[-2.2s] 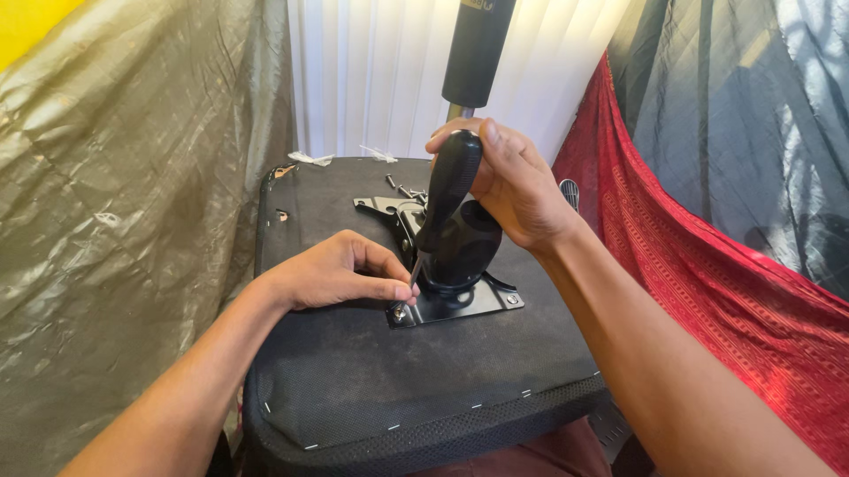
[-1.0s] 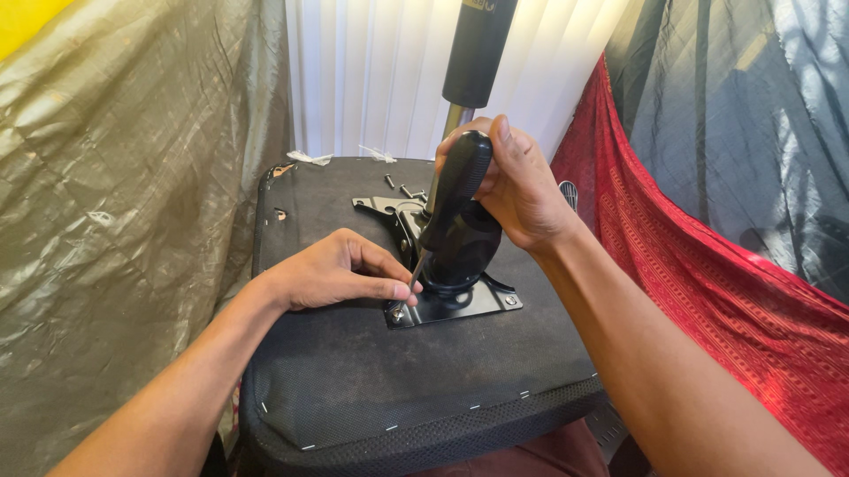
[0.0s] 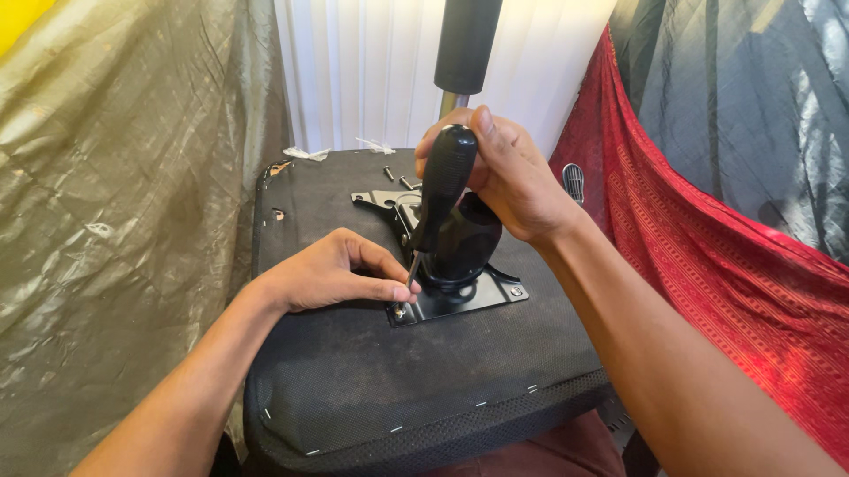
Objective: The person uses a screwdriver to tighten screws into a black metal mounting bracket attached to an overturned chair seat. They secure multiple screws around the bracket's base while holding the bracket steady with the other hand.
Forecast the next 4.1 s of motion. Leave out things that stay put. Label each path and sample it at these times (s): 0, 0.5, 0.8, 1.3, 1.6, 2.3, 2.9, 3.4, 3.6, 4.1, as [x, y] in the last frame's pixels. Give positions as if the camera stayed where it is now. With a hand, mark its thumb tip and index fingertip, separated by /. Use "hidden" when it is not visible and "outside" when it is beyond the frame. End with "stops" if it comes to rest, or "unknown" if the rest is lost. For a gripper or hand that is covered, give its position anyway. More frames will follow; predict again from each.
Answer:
black-handled screwdriver: [435, 207] [436, 203] [436, 204] [438, 203] [451, 212] [440, 205] stops
right hand: [484, 112]/[428, 160] [491, 106]/[437, 136] [490, 126]/[436, 146] [492, 133]/[450, 146] [497, 128]/[450, 145] [491, 132]/[452, 137] [489, 121]/[447, 136] [489, 132]/[450, 143] [486, 131]/[437, 154] [484, 125]/[439, 142]

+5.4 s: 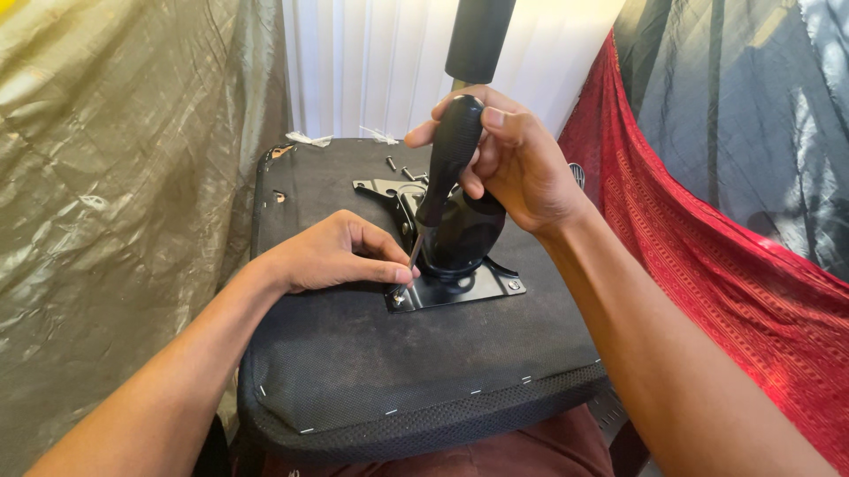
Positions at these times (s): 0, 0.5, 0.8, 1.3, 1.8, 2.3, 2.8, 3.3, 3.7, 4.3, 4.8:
right hand: [491, 109]/[440, 112] [489, 111]/[455, 125] [485, 110]/[437, 123] [501, 101]/[447, 112] [492, 97]/[446, 118] [506, 101]/[470, 103] [489, 101]/[455, 103] [500, 103]/[446, 105] [503, 103]/[464, 111] [497, 106]/[448, 113] [502, 100]/[452, 107]

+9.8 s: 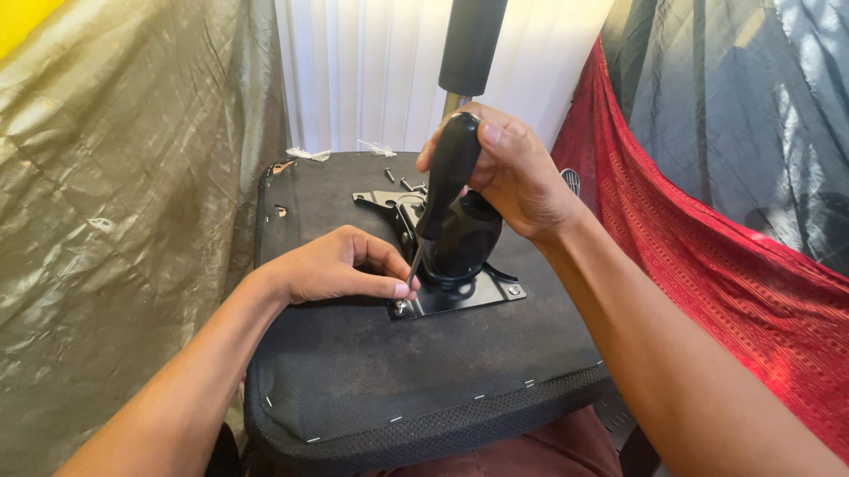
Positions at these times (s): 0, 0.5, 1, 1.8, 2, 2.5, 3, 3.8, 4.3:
left hand: [402, 291]/[411, 289] [402, 273]/[417, 275] [402, 283]/[408, 280] [403, 274]/[420, 275] [405, 271]/[425, 268] [404, 275]/[419, 270] [404, 272]/[421, 271] [406, 278]/[413, 276] [405, 283]/[414, 280]
right hand: [493, 128]/[446, 149] [483, 112]/[438, 114] [480, 113]/[446, 121] [490, 112]/[426, 120] [492, 110]/[438, 114] [492, 105]/[457, 119] [474, 119]/[445, 123] [473, 132]/[444, 119] [493, 134]/[448, 138]

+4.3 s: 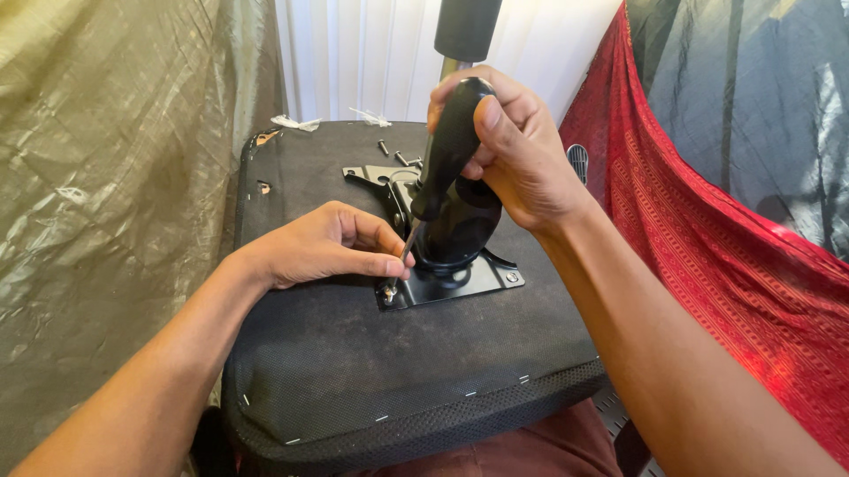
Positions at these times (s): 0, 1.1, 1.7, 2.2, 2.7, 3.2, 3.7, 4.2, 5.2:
right hand: [494, 101]/[444, 107] [505, 95]/[441, 105] [517, 85]/[451, 99] [511, 77]/[448, 103] [533, 92]/[473, 98] [509, 69]/[447, 78] [513, 76]/[439, 106] [497, 108]/[431, 116] [461, 130]/[416, 108]

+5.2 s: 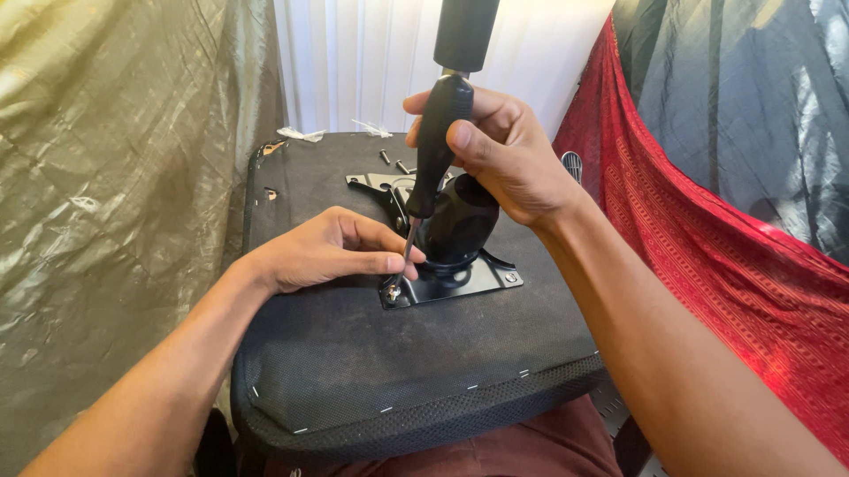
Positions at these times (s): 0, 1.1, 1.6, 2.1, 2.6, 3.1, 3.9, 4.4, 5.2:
black-handled screwdriver: [428, 178] [432, 176] [439, 168] [517, 137] [531, 171] [532, 183] [533, 198] stops
black chair seat with bracket and gas lift: [414, 280] [414, 280] [414, 280] [414, 280] [427, 278] [434, 279] stops
left hand: [398, 265]/[416, 259] [400, 273]/[393, 265] [384, 304]/[407, 273] [400, 293]/[413, 287] [376, 220]/[396, 225] [316, 216]/[325, 217] [301, 211]/[257, 181] [276, 211]/[273, 192] [400, 152]/[408, 122]
right hand: [459, 134]/[417, 115] [464, 121]/[437, 111] [483, 87]/[439, 78] [553, 44]/[498, 37] [502, 175]/[524, 182] [500, 180]/[514, 197] [495, 199]/[517, 207] [496, 198]/[526, 202] [497, 197]/[530, 202]

